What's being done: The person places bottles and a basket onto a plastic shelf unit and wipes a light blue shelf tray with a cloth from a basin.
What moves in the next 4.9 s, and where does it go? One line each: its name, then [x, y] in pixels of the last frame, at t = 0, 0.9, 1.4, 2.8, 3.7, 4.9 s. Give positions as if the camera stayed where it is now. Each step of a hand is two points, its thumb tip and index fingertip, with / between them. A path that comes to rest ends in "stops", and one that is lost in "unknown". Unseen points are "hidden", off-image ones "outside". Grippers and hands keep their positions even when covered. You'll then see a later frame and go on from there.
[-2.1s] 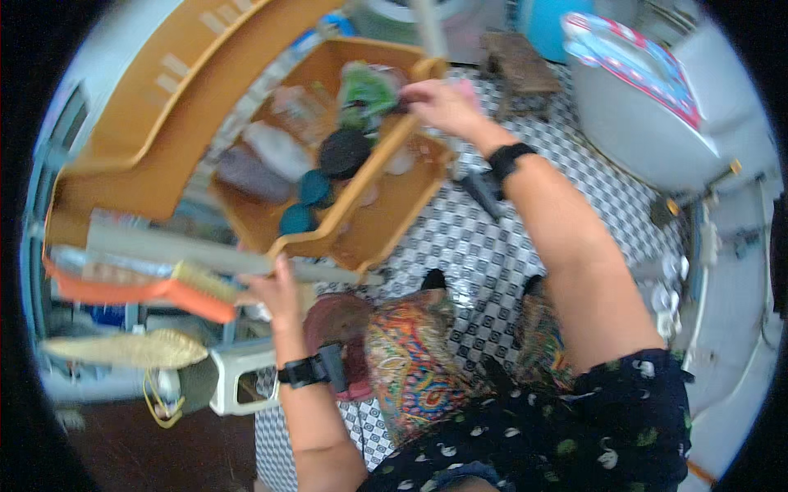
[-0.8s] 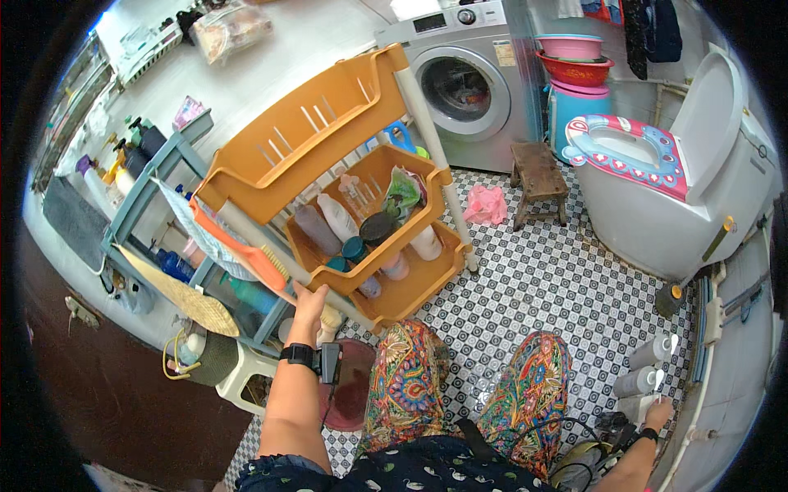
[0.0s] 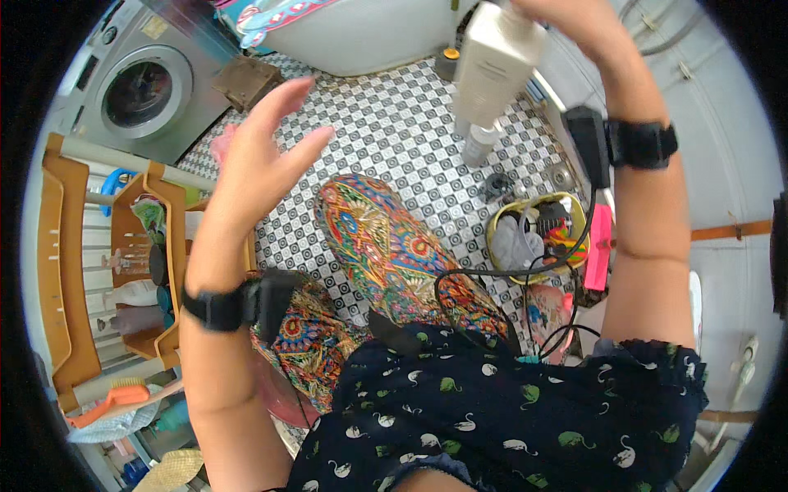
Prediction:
cream rectangular pump bottle: [496, 64] [343, 41] hidden [57, 184] [61, 177] [61, 177]
white round pump bottle: [479, 144] [479, 144] [477, 142] [472, 144] [119, 143] [49, 219]
left hand: [328, 133]/[308, 83] [389, 72]/[350, 43] unknown
right hand: outside outside [491, 133]/[497, 115] [491, 127]/[489, 106] unknown

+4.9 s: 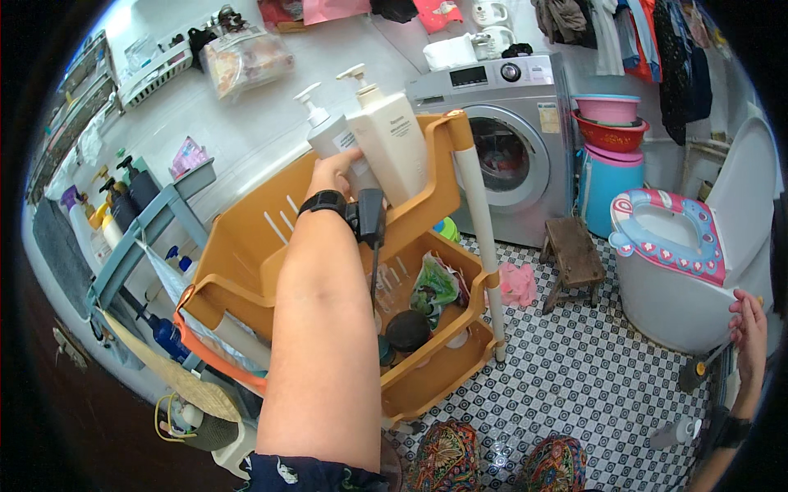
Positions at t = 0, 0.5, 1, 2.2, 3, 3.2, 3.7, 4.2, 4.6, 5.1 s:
white round pump bottle: [343, 153] [360, 154] stops
white round pump bottle: [675, 433] [675, 433] [675, 433] [602, 289] [307, 178] [326, 168] [341, 173] [333, 175] [326, 177] [326, 177]
black pump bottle with pink label: outside outside outside outside outside outside outside outside outside [653, 447]
left hand: [355, 144]/[348, 154] [345, 168]/[347, 171] [305, 170]/[300, 158] [598, 380]/[566, 289] [340, 161]/[298, 157] [347, 164]/[309, 159] [330, 173]/[330, 186] [313, 172]/[315, 154] [347, 229]/[345, 196] [543, 404]/[560, 368]
right hand: [743, 301]/[737, 294] [748, 359]/[743, 353] [690, 440]/[704, 430] [659, 278]/[650, 259] [746, 272]/[732, 247] [754, 308]/[747, 295] [743, 390]/[740, 385] outside outside [664, 440]/[674, 432]

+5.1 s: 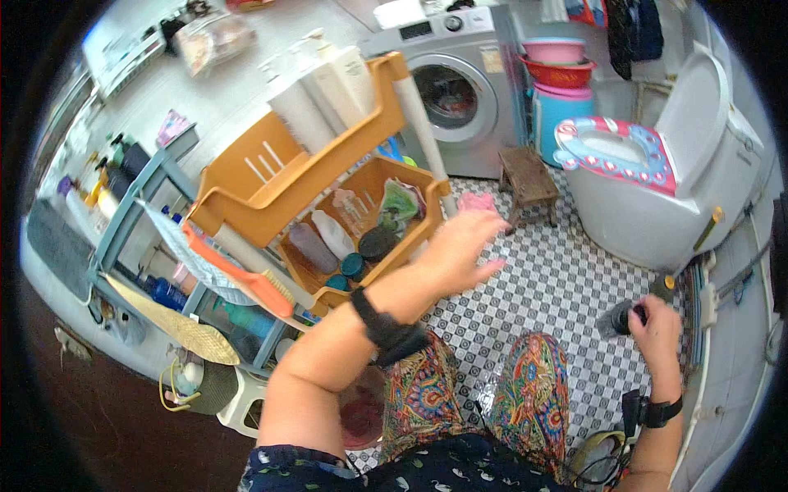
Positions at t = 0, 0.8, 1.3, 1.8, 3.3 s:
black pump bottle with pink label: [623, 320] [284, 96] [317, 110] [328, 116] [328, 116]
small clear spray bottle: hidden hidden hidden [628, 426] [510, 173]
left hand: [497, 264]/[504, 227] [305, 87]/[279, 85] [307, 108]/[312, 115] unknown
right hand: [634, 315]/[643, 307] [459, 60]/[458, 36] [703, 350]/[702, 351] [641, 424]/[644, 420] [546, 154]/[555, 146]

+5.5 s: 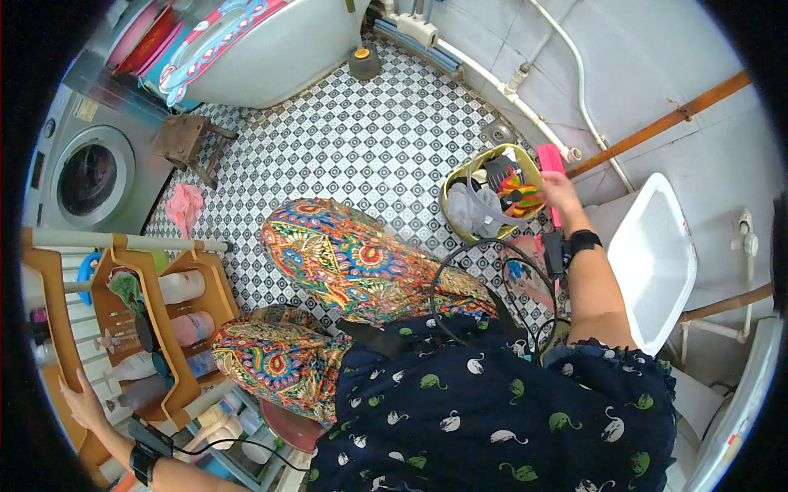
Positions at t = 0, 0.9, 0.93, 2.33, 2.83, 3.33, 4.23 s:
yellow basket of toiletries with grey handles: [494, 193] [491, 197] [491, 196] [449, 100] [157, 103] [181, 198] [44, 276]
right hand: [541, 180]/[538, 178] [523, 183]/[529, 163] [529, 181]/[534, 167] outside unknown

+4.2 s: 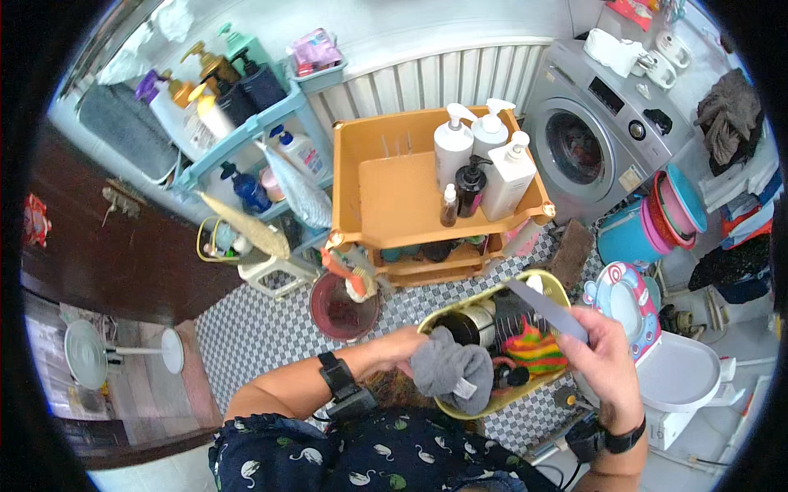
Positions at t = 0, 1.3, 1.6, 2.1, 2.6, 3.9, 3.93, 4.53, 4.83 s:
yellow basket of toiletries with grey handles: [495, 344] [411, 149] [410, 163] [411, 165] [405, 175] [385, 102] stops
orange plastic tiered shelf unit: [431, 197] [431, 197] [431, 197] [431, 197] [431, 197] [426, 203] [425, 203] [425, 189] [416, 170]
left hand: [437, 345]/[439, 350] [355, 185]/[376, 181] [368, 192]/[384, 186] [375, 203]/[389, 200] [377, 212]/[386, 203] [325, 258]/[321, 261] [325, 257]/[320, 261] [353, 239]/[346, 242] [369, 225]/[357, 226]
right hand: [561, 341]/[556, 324] [348, 20]/[352, 29] [365, 62]/[368, 68] [366, 77]/[364, 83] [368, 101]/[366, 108] [516, 227]/[526, 215] [517, 226]/[526, 215] [521, 179]/[522, 174] [516, 147]/[517, 147]

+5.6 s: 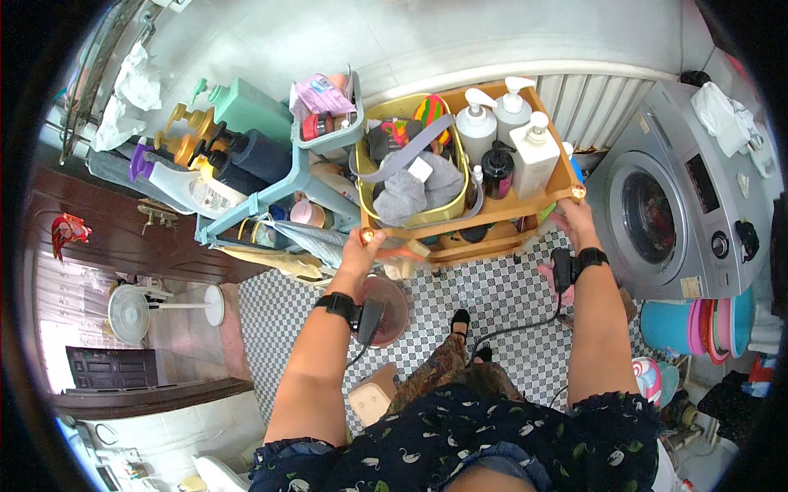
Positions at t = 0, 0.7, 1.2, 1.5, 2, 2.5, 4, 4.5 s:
orange plastic tiered shelf unit: [468, 172] [460, 169] [449, 170] [438, 167] [455, 151] stops
pink printed plastic pouch: hidden hidden hidden hidden hidden [403, 469] [389, 447] [395, 447]
left hand: [383, 234]/[371, 231] [382, 216]/[372, 217] [373, 210]/[356, 209] [365, 200]/[346, 196] [374, 203]/[347, 197] [381, 177]/[354, 174] [472, 342]/[474, 337] [494, 357]/[493, 348]
right hand: [558, 201]/[560, 193] [553, 195]/[558, 185] [578, 366]/[579, 361] [557, 444]/[555, 442] [495, 460]/[499, 456] [378, 456]/[380, 454] [368, 449]/[367, 449] [385, 456]/[383, 455]

